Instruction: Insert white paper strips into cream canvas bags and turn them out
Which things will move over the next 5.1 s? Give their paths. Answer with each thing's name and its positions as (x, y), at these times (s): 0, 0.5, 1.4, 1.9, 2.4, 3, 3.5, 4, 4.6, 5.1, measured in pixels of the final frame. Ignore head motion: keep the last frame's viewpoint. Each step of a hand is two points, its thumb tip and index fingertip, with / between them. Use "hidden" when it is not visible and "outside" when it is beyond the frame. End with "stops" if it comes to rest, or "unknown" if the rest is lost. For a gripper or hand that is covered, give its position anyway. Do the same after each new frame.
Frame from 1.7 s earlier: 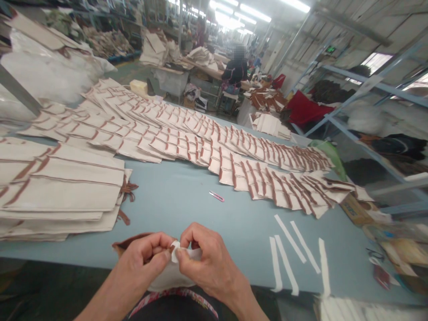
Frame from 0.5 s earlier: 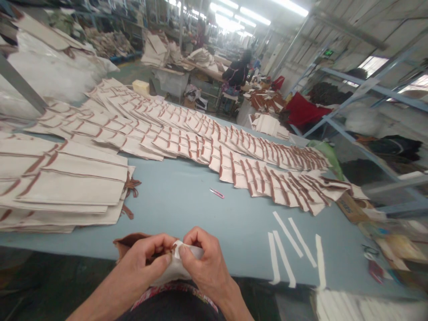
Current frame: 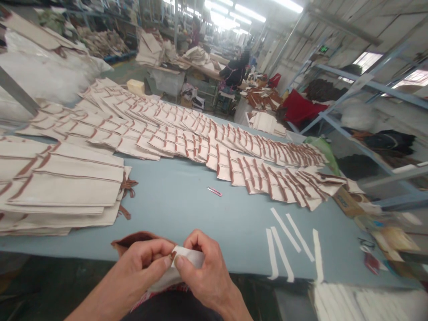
cream canvas bag with brown lining: (164, 269) (167, 270) (169, 273) (175, 271) (175, 268) (167, 256) (176, 244) (173, 237) (171, 247) (176, 251)
white paper strip: (190, 257) (194, 253) (192, 261) (198, 264) (197, 260) (187, 282) (194, 264) (182, 265) (179, 272) (190, 274)
left hand: (186, 261)/(181, 267) (182, 255)/(179, 264) (174, 261)/(175, 266) (182, 261)/(185, 270) (182, 259)/(182, 270) (184, 257)/(182, 264) (183, 234)/(184, 252) (171, 235)/(170, 254) (157, 248)/(172, 253) (159, 250)/(161, 272)
right hand: (179, 259)/(188, 260) (186, 257)/(196, 254) (178, 261)/(186, 265) (187, 253)/(190, 264) (185, 253)/(192, 260) (186, 229)/(185, 242) (190, 227)/(179, 210) (183, 241)/(200, 244) (176, 247)/(187, 260) (195, 242)/(191, 257)

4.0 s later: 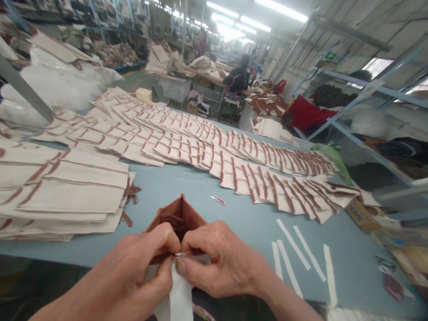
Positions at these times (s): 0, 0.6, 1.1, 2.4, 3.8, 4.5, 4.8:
cream canvas bag with brown lining: (173, 259) (170, 268) (175, 271) (185, 244) (196, 279) (195, 286) (196, 289)
white paper strip: (181, 292) (178, 298) (189, 299) (195, 278) (234, 284) (233, 287) (233, 290)
left hand: (171, 256)/(168, 277) (155, 267)/(171, 275) (157, 268)/(159, 293) (176, 255)/(171, 271) (182, 259)/(176, 270) (181, 263)/(176, 273) (187, 263)/(179, 273)
right hand: (183, 263)/(201, 268) (175, 270)/(186, 284) (195, 263)/(191, 280) (178, 259)/(198, 267) (221, 226)/(221, 243) (219, 230)/(224, 248) (220, 233)/(225, 250)

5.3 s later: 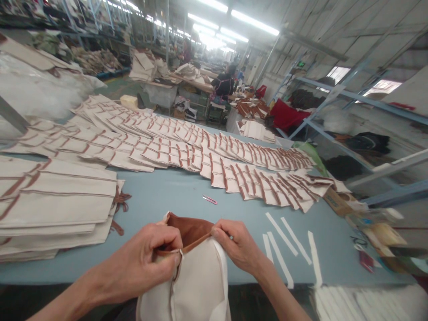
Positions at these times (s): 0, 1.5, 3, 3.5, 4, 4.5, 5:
cream canvas bag with brown lining: (187, 276) (181, 297) (186, 315) (196, 303) (199, 300) (187, 278) (180, 258)
white paper strip: (223, 276) outside hidden hidden hidden hidden hidden
left hand: (172, 259)/(166, 264) (171, 269)/(157, 289) unknown
right hand: (213, 228)/(216, 245) (195, 272)/(188, 284) (182, 281)/(197, 292) (188, 302)/(204, 299) (204, 276)/(196, 296) outside/(215, 297) (207, 245)/(212, 250)

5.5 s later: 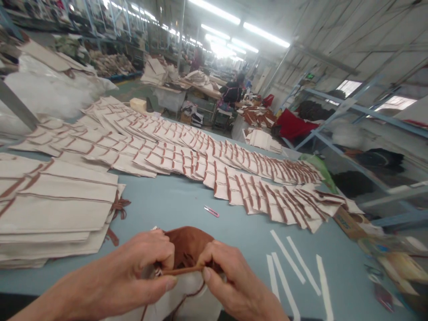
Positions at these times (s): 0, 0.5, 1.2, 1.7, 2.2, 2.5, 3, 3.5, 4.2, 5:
cream canvas bag with brown lining: (182, 287) (172, 280) (164, 287) (165, 295) (161, 302) (160, 305) (158, 314) (153, 317) (158, 309) (163, 292)
left hand: (162, 271)/(151, 282) (149, 275)/(164, 271) (170, 266)/(166, 270) (165, 260)/(168, 272) (165, 269)/(164, 281) (163, 272)/(158, 291) (153, 283)/(156, 292) (153, 278)/(151, 290) (157, 266)/(155, 293) unknown
right hand: (206, 272)/(206, 282) (174, 258)/(193, 274) (179, 250)/(197, 269) (182, 256)/(198, 274) (164, 280)/(189, 279) (172, 285)/(185, 284) (173, 290)/(183, 290) (173, 294)/(182, 294) (174, 285)/(178, 291) (167, 275)/(174, 286)

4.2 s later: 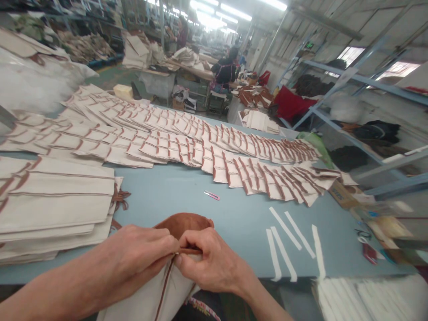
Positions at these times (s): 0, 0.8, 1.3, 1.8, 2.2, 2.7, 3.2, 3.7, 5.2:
cream canvas bag with brown lining: (164, 284) (166, 269) (169, 277) (175, 285) (180, 282) (182, 266) (173, 271) (174, 261) (181, 271)
right hand: (176, 262)/(182, 266) (168, 254)/(177, 263) (169, 267)/(180, 278) (182, 273)/(196, 281) (181, 274)/(202, 279) (183, 258)/(190, 274) (156, 268)/(198, 264) (209, 252)/(216, 261) (172, 272)/(193, 260)

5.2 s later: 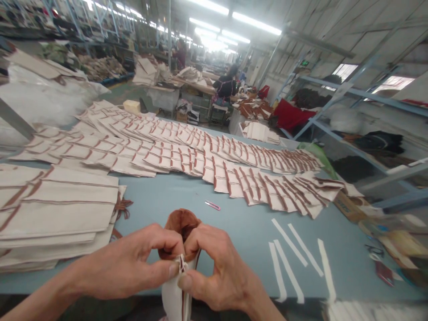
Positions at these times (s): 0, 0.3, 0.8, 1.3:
cream canvas bag with brown lining: (179, 278) (173, 282) (172, 285) (175, 279)
left hand: (175, 266)/(167, 272) (175, 271)/(163, 279) (179, 273)/(165, 281) (183, 265)/(168, 268)
right hand: (170, 277)/(190, 268) (168, 280)/(189, 276) (172, 278)/(193, 282) (184, 263)/(195, 270)

